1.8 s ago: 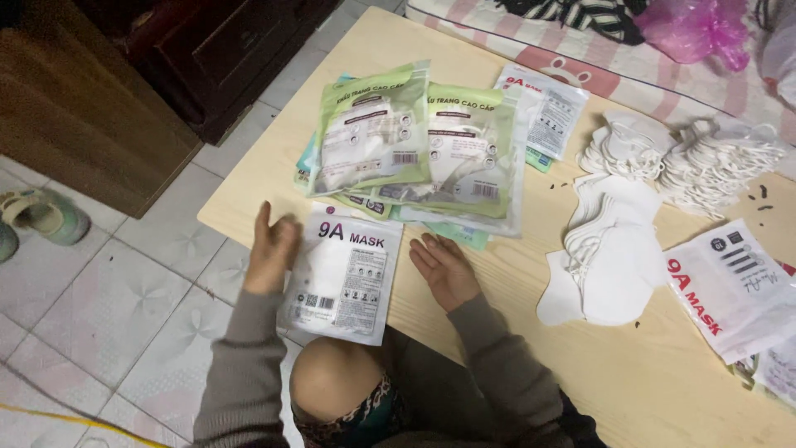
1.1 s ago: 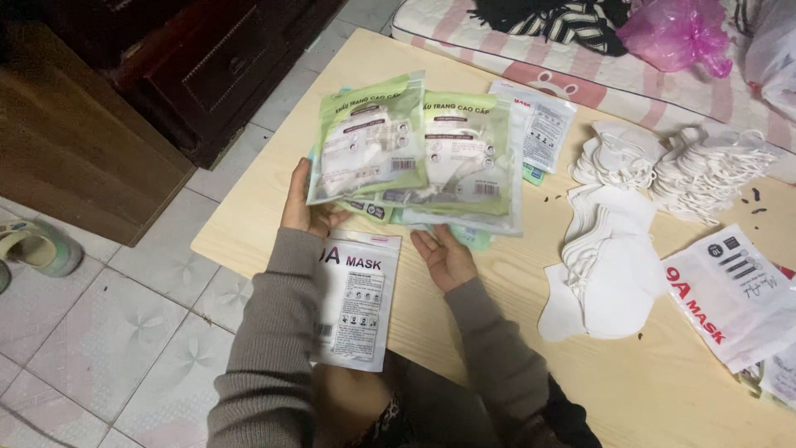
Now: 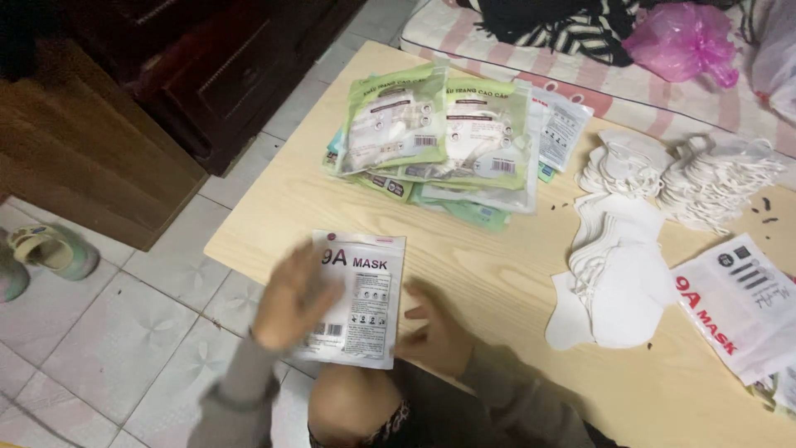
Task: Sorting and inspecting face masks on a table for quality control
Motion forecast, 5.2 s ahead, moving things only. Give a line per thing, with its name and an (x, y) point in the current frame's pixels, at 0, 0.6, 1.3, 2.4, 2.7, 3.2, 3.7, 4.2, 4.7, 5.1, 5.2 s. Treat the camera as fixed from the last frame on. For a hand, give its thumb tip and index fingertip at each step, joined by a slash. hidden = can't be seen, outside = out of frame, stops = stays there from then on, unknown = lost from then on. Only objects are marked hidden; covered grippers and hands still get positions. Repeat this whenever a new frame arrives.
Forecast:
white 9A mask packet with barcode: (352, 299) (358, 254) (347, 245) stops
bunch of white folded masks: hidden hidden (616, 301) (664, 313) (603, 359) (565, 338) (568, 337) (556, 319) (551, 336) (561, 342) (560, 342)
white folded mask: hidden hidden hidden hidden hidden (617, 307) (609, 306) (655, 319) (582, 348) hidden hidden
left hand: (341, 277)/(320, 237) (358, 286)/(344, 249) (528, 321)/(538, 282) (586, 306)/(595, 289) (606, 347)/(623, 329) (553, 304)/(561, 305) (560, 308)/(571, 311) (543, 291)/(551, 291) (555, 309)/(565, 312) (559, 319)/(569, 316) (558, 319)/(567, 316)
right hand: (394, 345)/(410, 284) (382, 325)/(382, 290) (613, 301)/(650, 284) (700, 327)/(697, 320) (607, 339)/(614, 323) (642, 317)/(682, 300) (636, 316)/(667, 294) (689, 327)/(701, 312) (589, 331)/(591, 320) (579, 325)/(582, 315) (578, 325)/(581, 315)

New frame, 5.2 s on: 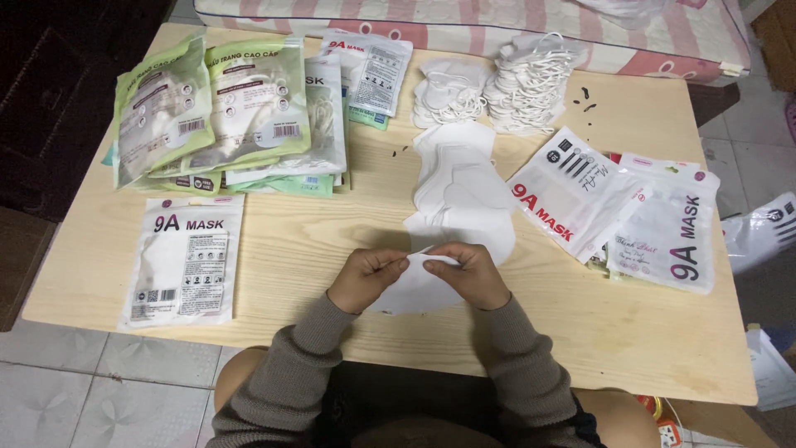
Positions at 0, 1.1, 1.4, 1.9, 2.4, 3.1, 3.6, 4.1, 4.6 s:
bunch of white folded masks: (414, 285) (403, 267) (391, 246) (413, 282) (408, 275) (404, 266) (381, 233) (405, 285) (403, 272)
white folded mask: hidden (471, 230) (483, 279) hidden hidden hidden hidden hidden hidden
white folded mask: hidden hidden hidden hidden hidden (464, 212) (458, 283) hidden hidden
left hand: (405, 265)/(414, 258) (385, 251)/(391, 246) (374, 243)/(383, 237) (395, 258)/(405, 256) (397, 255)/(403, 251) (387, 249)/(391, 244) (361, 237)/(369, 228) (391, 258)/(401, 254) (393, 255)/(399, 248)
right hand: (425, 264)/(426, 254) (489, 232)/(499, 222) (487, 269)/(489, 238) (431, 260)/(428, 247) (441, 225)/(441, 216) (477, 189)/(479, 177) (480, 256)/(473, 228) (425, 264)/(424, 245) (426, 255)/(428, 244)

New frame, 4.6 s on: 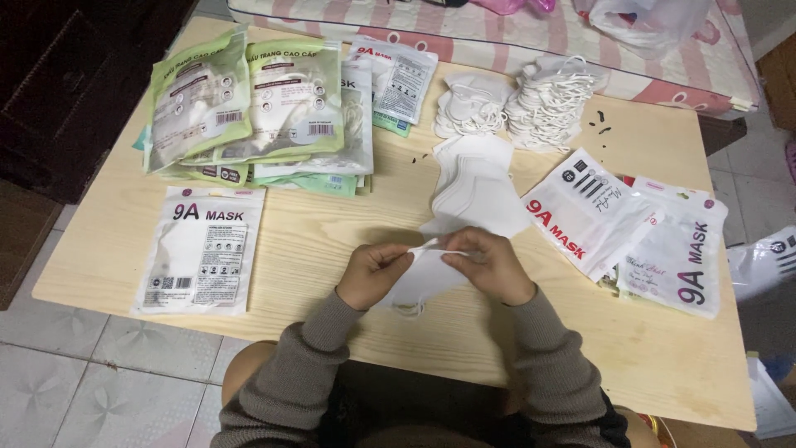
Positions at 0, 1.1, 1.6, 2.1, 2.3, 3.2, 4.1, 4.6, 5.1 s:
white folded mask: hidden hidden (479, 212) (492, 225) (472, 294) hidden hidden hidden hidden
white folded mask: hidden hidden hidden hidden hidden hidden (481, 212) (452, 289) hidden
left hand: (412, 257)/(417, 251) (409, 253)/(413, 245) (406, 246)/(408, 239) (403, 244)/(409, 238) (407, 248)/(413, 241) (418, 258)/(421, 247) (405, 249)/(407, 239) (414, 255)/(416, 246) (419, 261)/(421, 250)
right hand: (444, 259)/(447, 249) (467, 209)/(470, 202) (490, 205)/(497, 181) (512, 216)/(511, 203) (469, 262)/(462, 252) (428, 256)/(427, 252) (503, 205)/(506, 193) (451, 260)/(454, 249) (430, 261)/(433, 257)

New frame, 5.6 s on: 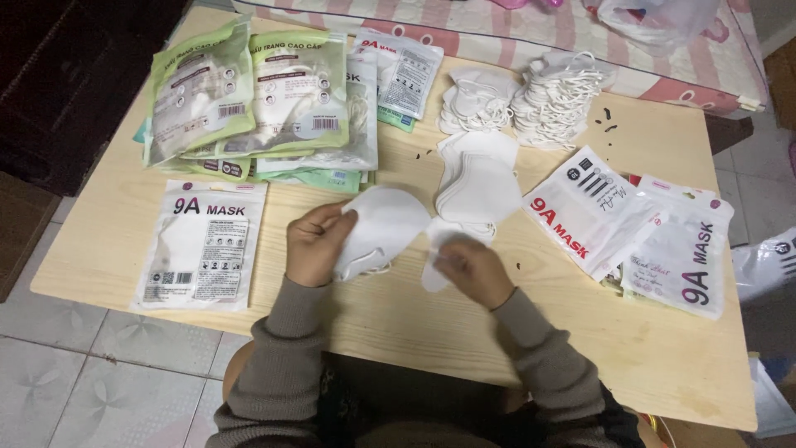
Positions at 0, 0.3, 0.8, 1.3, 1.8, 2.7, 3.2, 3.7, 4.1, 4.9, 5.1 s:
bunch of white folded masks: (379, 229) (381, 230) (391, 242) (400, 250) (417, 277) (421, 271) (419, 271) (409, 269) (420, 279) (414, 273) (415, 272)
white folded mask: (444, 253) (454, 258) (444, 296) (437, 285) hidden hidden hidden hidden hidden hidden hidden
white folded mask: hidden hidden hidden hidden hidden (469, 190) (470, 191) (494, 234) hidden hidden hidden
white pouch with red 9A MASK lettering: (587, 208) (587, 208) (587, 208) (587, 208) (587, 208) (587, 208) (589, 221) (596, 234) (571, 236) stops
left hand: (355, 217)/(352, 205) (354, 215)/(350, 203) (374, 226)/(371, 215) (391, 239)/(392, 226) (416, 256)/(420, 243) (413, 250)/(415, 238) (415, 251)/(416, 239) (404, 244)/(406, 234) (412, 253)/(415, 240) stops
right hand: (435, 265)/(439, 249) (423, 295)/(428, 269) (427, 271)/(420, 246) (444, 274)/(439, 263) (428, 260)/(431, 247) (479, 182)/(496, 157) (491, 186)/(504, 180) (515, 206)/(519, 197) (435, 250)/(436, 247) (483, 190)/(491, 185) (487, 194)/(504, 173)

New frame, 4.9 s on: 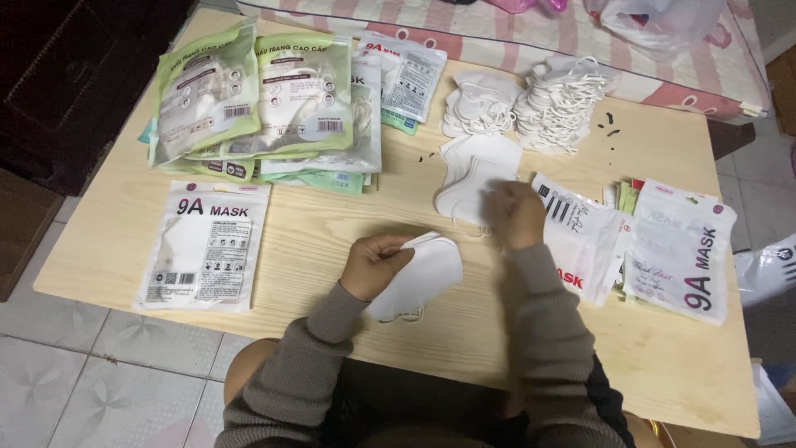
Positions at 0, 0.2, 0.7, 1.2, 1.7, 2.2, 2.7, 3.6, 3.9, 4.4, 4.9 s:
bunch of white folded masks: (418, 276) (419, 276) (417, 274) (399, 269) (423, 281) (421, 269) (434, 266) (442, 287) (440, 271) (460, 252) (410, 276)
white folded mask: (470, 193) (474, 193) (475, 195) (449, 274) hidden hidden hidden hidden hidden hidden hidden
left hand: (414, 250)/(415, 239) (415, 251)/(417, 240) (412, 249)/(414, 238) (410, 243)/(410, 232) (419, 256)/(419, 241) (396, 239)/(393, 232) (396, 229)/(417, 250) (438, 266)/(439, 270) (422, 271)/(429, 262) (416, 244)/(401, 218) (390, 229)/(423, 245)
right hand: (487, 195)/(495, 189) (490, 198)/(508, 177) (505, 177)/(512, 170) (472, 242)/(473, 232) (441, 256)/(441, 246) (451, 268)/(439, 253) (445, 288)/(441, 272) (465, 269)/(464, 259) (492, 269)/(491, 245) (475, 270)/(483, 257) (406, 333)/(422, 296)

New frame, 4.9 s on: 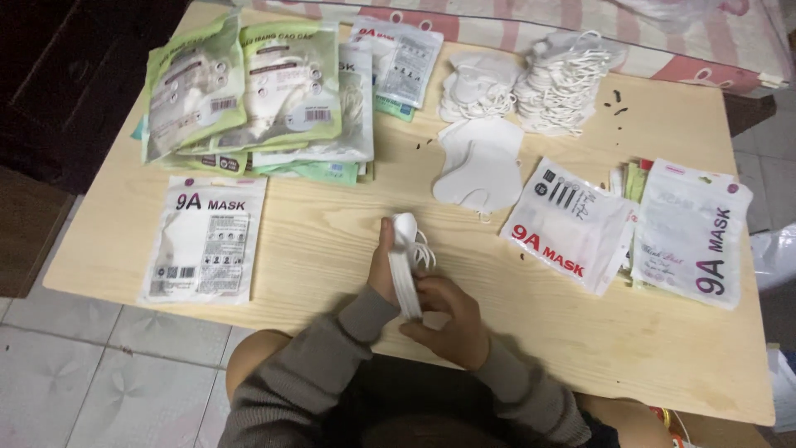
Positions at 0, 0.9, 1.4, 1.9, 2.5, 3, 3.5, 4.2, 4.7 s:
bunch of white folded masks: (407, 265) (417, 283) stops
left hand: (385, 218)/(420, 233) (396, 224)/(422, 249) (398, 226)/(425, 245) (399, 228)/(425, 246) (400, 233)/(424, 245) (401, 230)/(425, 241) stops
right hand: (404, 322)/(418, 285) (442, 292)/(439, 262) (435, 308)/(433, 277) (426, 314)/(429, 283) (426, 310)/(429, 278) (433, 304)/(428, 281) (441, 293)/(428, 275) (435, 295)/(421, 280) (422, 307)/(424, 281)

